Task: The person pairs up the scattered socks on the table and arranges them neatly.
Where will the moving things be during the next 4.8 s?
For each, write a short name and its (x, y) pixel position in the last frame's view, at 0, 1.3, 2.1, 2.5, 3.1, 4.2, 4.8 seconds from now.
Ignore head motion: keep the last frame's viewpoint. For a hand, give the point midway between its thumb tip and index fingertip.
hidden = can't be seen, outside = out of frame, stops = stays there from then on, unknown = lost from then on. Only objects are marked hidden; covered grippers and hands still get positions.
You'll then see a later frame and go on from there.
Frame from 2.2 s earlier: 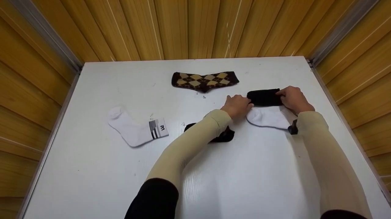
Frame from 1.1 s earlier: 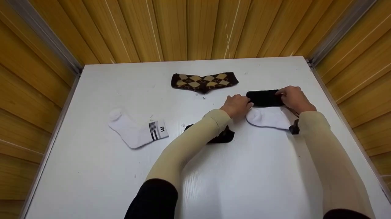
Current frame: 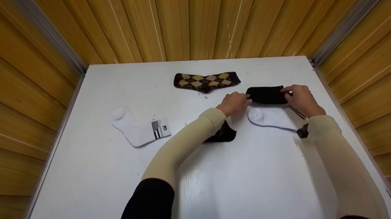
black ankle sock: (267, 96) (250, 100) (237, 104) (232, 107) (224, 113) (211, 125) (210, 129)
left hand: (254, 100) (234, 104) (221, 109) (216, 111) (206, 119) (195, 131) (194, 135)
right hand: (286, 95) (272, 101) (259, 105) (254, 108) (246, 114) (235, 126) (233, 130)

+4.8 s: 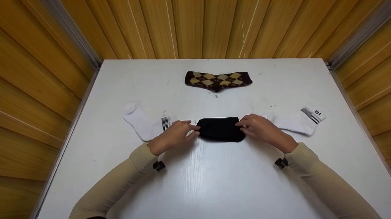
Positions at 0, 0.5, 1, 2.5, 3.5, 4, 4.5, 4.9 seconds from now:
black ankle sock: (219, 128) (219, 129) (219, 130) (220, 130) (220, 129) (219, 126) (219, 121) (219, 116)
black ankle sock: (222, 140) hidden hidden hidden (222, 141) (221, 136) (222, 131) (221, 126)
left hand: (203, 133) (203, 136) (203, 136) (204, 136) (206, 139) (204, 135) (204, 129) (203, 125)
right hand: (242, 130) (242, 131) (241, 132) (241, 133) (240, 136) (240, 132) (239, 126) (238, 121)

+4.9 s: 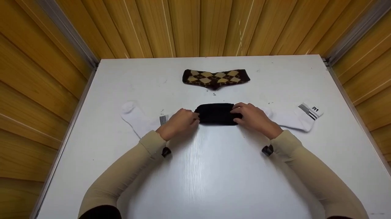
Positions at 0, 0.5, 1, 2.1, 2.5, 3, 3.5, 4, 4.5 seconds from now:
black ankle sock: (217, 114) (217, 107) (217, 101) (217, 96) stops
black ankle sock: (218, 123) (218, 116) (218, 110) (218, 104) (218, 105) hidden hidden hidden hidden
left hand: (202, 123) (199, 115) (202, 109) (202, 105) (203, 105) (201, 101) (184, 100) (165, 103) (144, 108)
right hand: (236, 119) (236, 111) (235, 105) (235, 100) (235, 100) (234, 101) (229, 103) (220, 109) (209, 113)

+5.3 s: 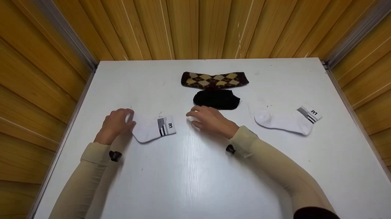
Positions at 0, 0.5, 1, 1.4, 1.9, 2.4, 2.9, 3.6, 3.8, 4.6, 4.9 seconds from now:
left hand: (137, 119) (137, 119) (137, 120) (137, 120) (137, 120) (137, 119) (135, 117) (131, 114) stops
right hand: (193, 121) (185, 125) (176, 130) (175, 132) (175, 132) (175, 132) (175, 132) (174, 131) (174, 130) (178, 129) (179, 127)

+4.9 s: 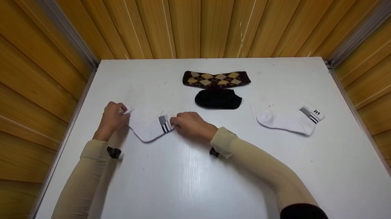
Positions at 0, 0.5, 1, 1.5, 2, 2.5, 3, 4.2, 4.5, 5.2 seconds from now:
white sock with black stripes: (147, 128) (159, 129) (176, 130) (189, 132) (199, 131) (209, 132) (214, 131) (222, 128) stops
left hand: (130, 115) (138, 117) (154, 122) (167, 123) (175, 124) (183, 124) (188, 124) (197, 124) (196, 125) (196, 128)
right hand: (180, 127) (190, 126) (208, 127) (222, 128) (232, 128) (242, 129) (249, 128) (256, 123) (255, 123) (255, 126)

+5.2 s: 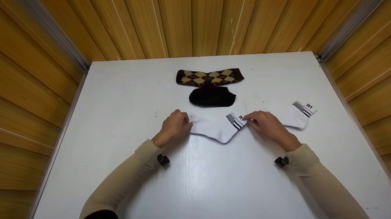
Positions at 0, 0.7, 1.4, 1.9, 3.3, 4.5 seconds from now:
left hand: (192, 126) (192, 127) (192, 128) (192, 128) (202, 119) (231, 114)
right hand: (250, 122) (250, 124) (250, 125) (249, 126) (257, 119) (275, 111)

